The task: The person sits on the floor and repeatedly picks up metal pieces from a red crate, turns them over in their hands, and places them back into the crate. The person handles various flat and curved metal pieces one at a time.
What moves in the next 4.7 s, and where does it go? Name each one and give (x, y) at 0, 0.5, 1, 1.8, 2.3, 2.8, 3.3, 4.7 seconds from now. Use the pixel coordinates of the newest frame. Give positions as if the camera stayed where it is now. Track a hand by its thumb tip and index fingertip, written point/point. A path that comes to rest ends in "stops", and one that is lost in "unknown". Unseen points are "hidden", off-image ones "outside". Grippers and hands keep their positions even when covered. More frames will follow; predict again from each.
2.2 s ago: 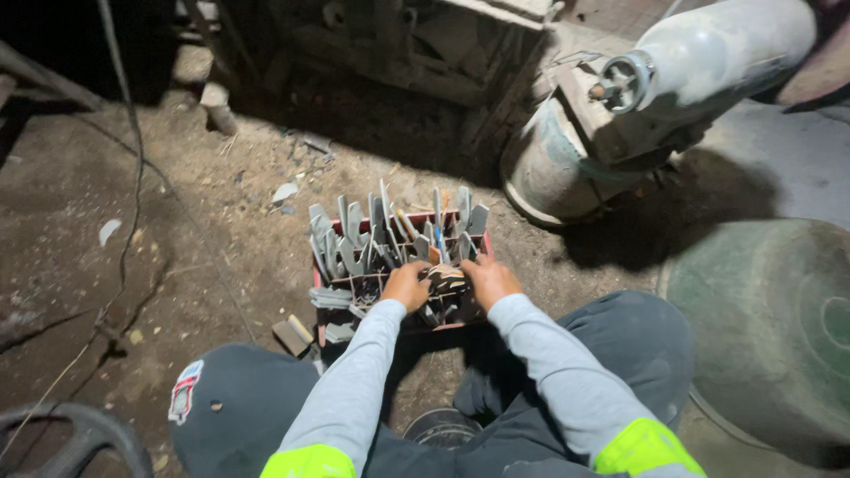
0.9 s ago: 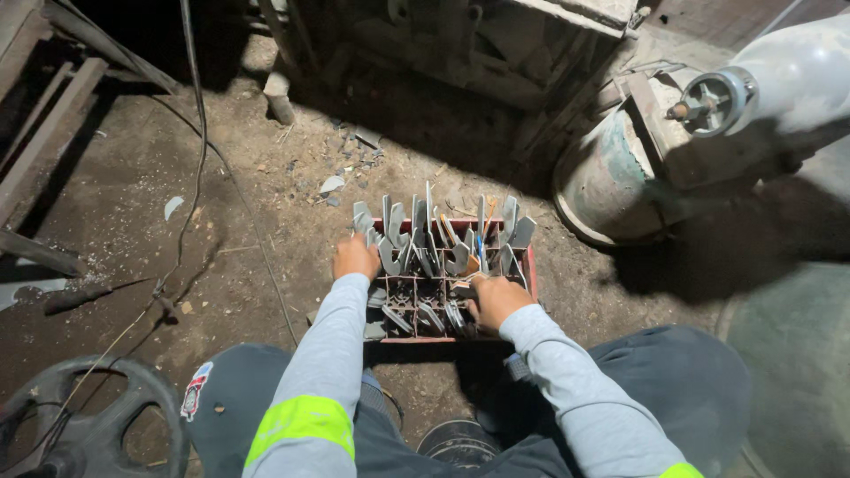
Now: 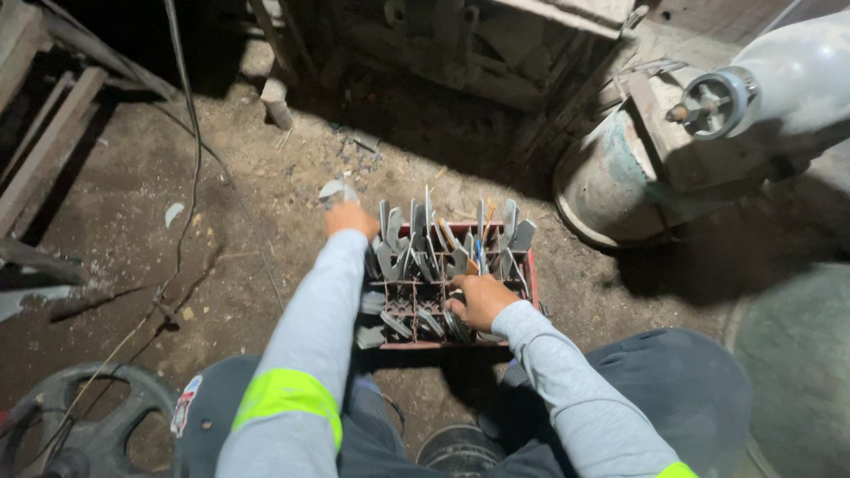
stack of gray curved metal plates: (343, 197) (403, 261) (417, 268) (436, 258) (419, 266) (415, 265) (408, 262) (412, 280)
left hand: (378, 225)/(358, 222) (396, 241)/(393, 246) (376, 225)/(396, 221) (379, 240)/(389, 232) (379, 231)/(407, 243) (361, 231)/(393, 241) (365, 230)/(384, 240) (404, 246)/(415, 244)
right hand: (449, 303)/(455, 284) (408, 293)/(418, 250) (435, 284)/(427, 258) (501, 239)/(501, 222) (447, 275)/(446, 254) (447, 277)/(449, 249) (429, 295)/(427, 264) (415, 305)/(428, 299)

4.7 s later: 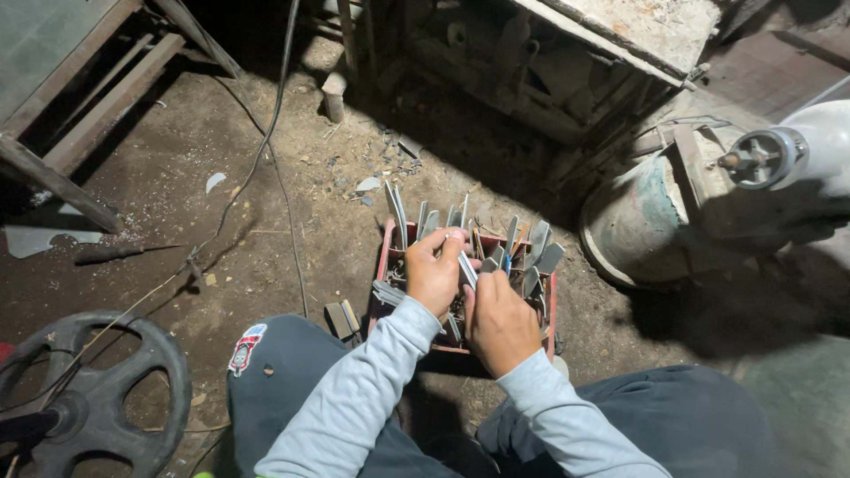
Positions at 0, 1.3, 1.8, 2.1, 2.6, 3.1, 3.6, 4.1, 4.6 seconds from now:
stack of gray curved metal plates: (466, 268) (464, 267) (459, 314) (468, 279) (461, 255) (434, 279) (402, 307) (405, 301) (392, 293)
left hand: (458, 237)/(467, 238) (401, 207)/(423, 244) (435, 232)/(455, 292) (441, 182)/(467, 249) (444, 251)/(441, 233) (417, 275)/(413, 260) (377, 307)/(380, 293) (390, 313)/(397, 297) (450, 274)/(449, 235)
right hand: (467, 292)/(479, 288) (488, 285)/(485, 270) (483, 312)/(476, 318) (500, 264)/(491, 296) (537, 262)/(534, 255) (545, 269)/(541, 261) (536, 273)/(534, 269) (527, 277)/(527, 274) (520, 285)/(524, 279)

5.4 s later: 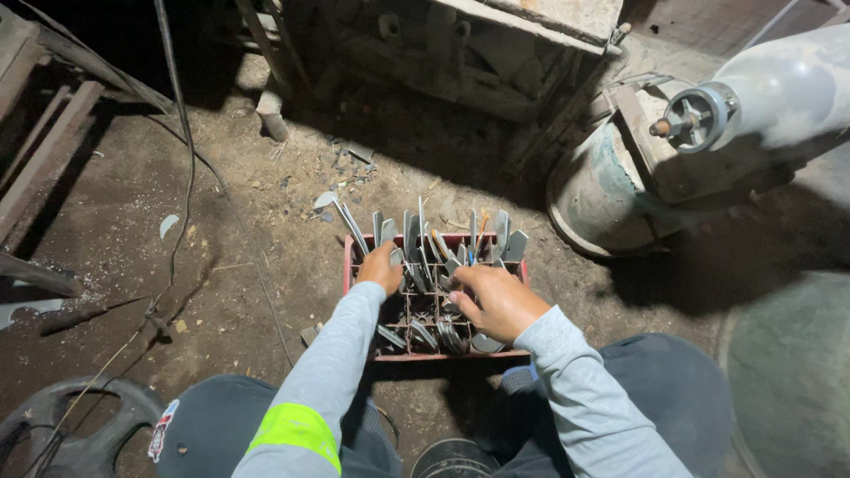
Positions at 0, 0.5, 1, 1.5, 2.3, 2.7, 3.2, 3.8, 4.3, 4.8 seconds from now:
stack of gray curved metal plates: (394, 255) (410, 273) hidden hidden outside outside outside outside hidden hidden
left hand: (397, 264)/(393, 249) (406, 232)/(394, 212) (408, 260)/(411, 239) (417, 274)/(419, 257) (397, 257)/(399, 253) (381, 260)/(408, 255) (394, 264)/(400, 240) (389, 265)/(402, 240) (387, 268)/(404, 246) (374, 259)/(385, 241)
right hand: (454, 298)/(459, 289) (430, 309)/(439, 268) (450, 309)/(433, 306) (456, 310)/(454, 307) (465, 278)/(479, 277) (435, 304)/(447, 265) (435, 311)/(422, 277) (438, 320)/(427, 280) (436, 337)/(429, 281) (439, 346)/(431, 293)

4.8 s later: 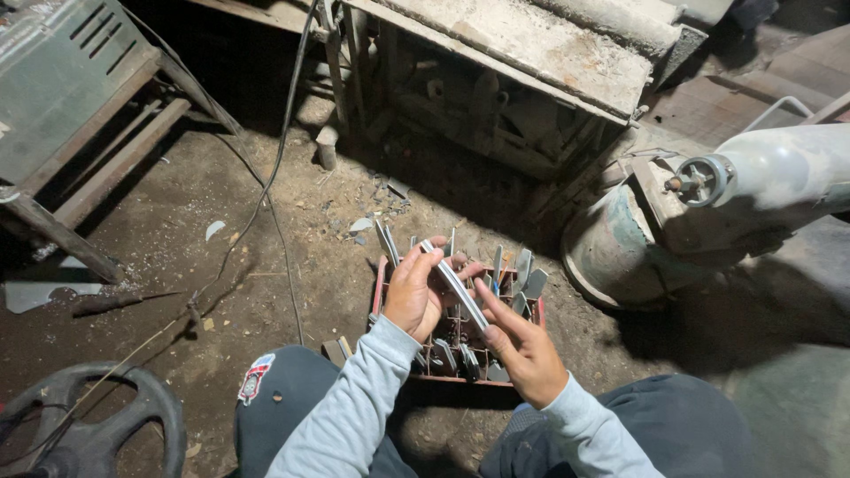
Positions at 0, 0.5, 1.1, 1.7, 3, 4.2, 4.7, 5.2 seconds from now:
stack of gray curved metal plates: (456, 285) (461, 279) (450, 299) (452, 290) (401, 314) (382, 318) stops
stack of long gray curved metal plates: hidden hidden hidden hidden (453, 290) (454, 291) (489, 252) (514, 280)
left hand: (434, 252)/(442, 241) (457, 266)/(457, 251) (414, 233)/(431, 280) (433, 238)/(443, 263) (379, 313)/(398, 288) (456, 303)/(446, 281) (452, 250)/(441, 252) (464, 250)/(467, 268)
right hand: (485, 332)/(480, 288) (468, 309)/(474, 290) (484, 291)/(467, 295) (486, 278)/(480, 299) (498, 289)/(502, 283) (453, 303)/(468, 299) (514, 236)/(516, 230) (512, 293)/(513, 283)

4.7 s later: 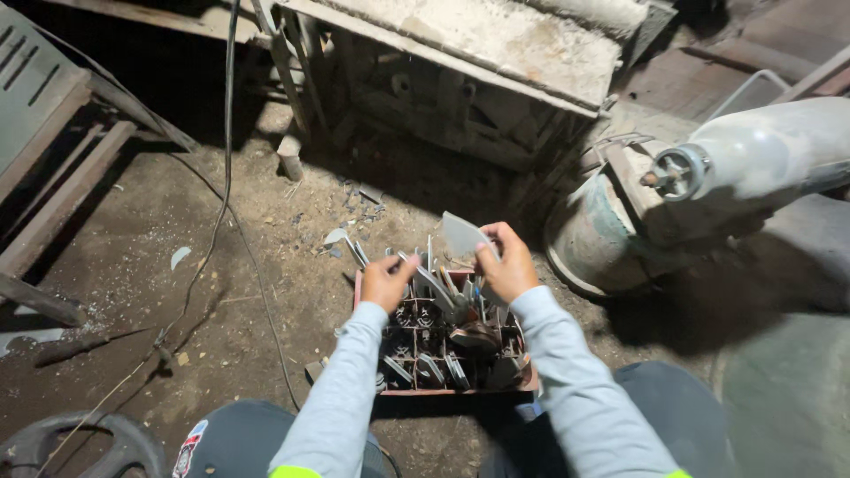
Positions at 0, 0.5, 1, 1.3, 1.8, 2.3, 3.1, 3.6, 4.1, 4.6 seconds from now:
stack of long gray curved metal plates: (449, 266) (467, 302) (520, 280) (469, 292) (448, 299) (421, 313) (416, 307) (413, 315) (415, 326) (430, 326)
left hand: (417, 260)/(408, 262) (421, 267)/(429, 283) (402, 271)/(410, 271) (390, 271)/(403, 275) (391, 276)/(407, 278) (402, 280)/(404, 278) (379, 270)/(403, 257) (381, 269)/(396, 255) (373, 268)/(393, 261) (388, 279)/(394, 270)
right hand: (477, 244)/(479, 237) (471, 314)/(472, 301) (573, 266)/(580, 267) (493, 300)/(497, 294) (469, 309)/(482, 288) (434, 333)/(437, 280) (447, 338)/(431, 301) (445, 358)/(428, 313) (446, 381)/(427, 320) (468, 338)/(451, 284)

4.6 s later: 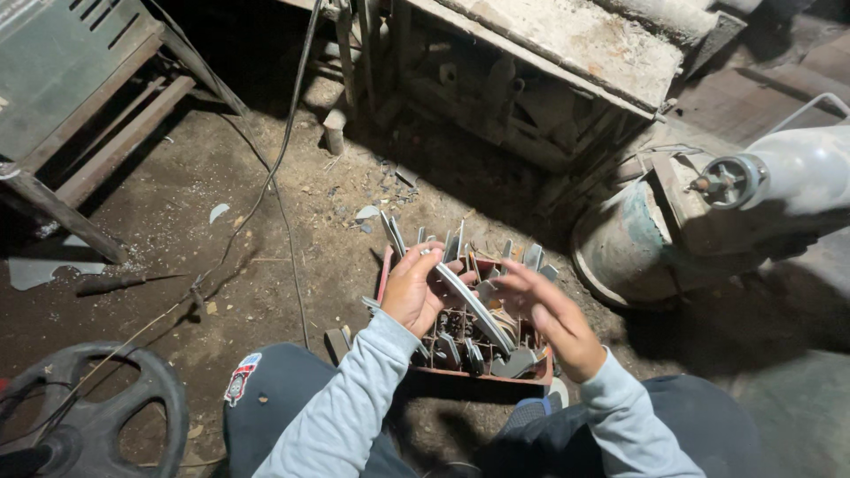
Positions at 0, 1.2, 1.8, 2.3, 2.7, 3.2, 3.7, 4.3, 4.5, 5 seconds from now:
stack of long gray curved metal plates: (471, 304) (485, 286) (396, 307) (423, 317) (393, 307) (393, 307) (393, 307) (393, 307) hidden hidden
bunch of one orange and two gray curved plates: hidden hidden (486, 296) (486, 296) (486, 296) (486, 296) (493, 290) (494, 276) (500, 266) (503, 279)
left hand: (434, 254)/(439, 247) (446, 300)/(455, 286) (381, 305)/(388, 292) (406, 324)/(408, 316) (446, 305)/(450, 292) (489, 323)/(492, 267) (492, 310)/(497, 274) (498, 276)/(486, 254) (495, 254)/(489, 253) (459, 263)/(464, 253)
right hand: (518, 316)/(502, 264) (523, 301)/(512, 280) (516, 296)/(512, 268) (522, 297)/(519, 276) (538, 289)/(538, 284) (509, 342)/(504, 327) (501, 343)/(501, 322) (511, 302)/(520, 276) (507, 289)/(503, 267) (535, 276)/(527, 263)

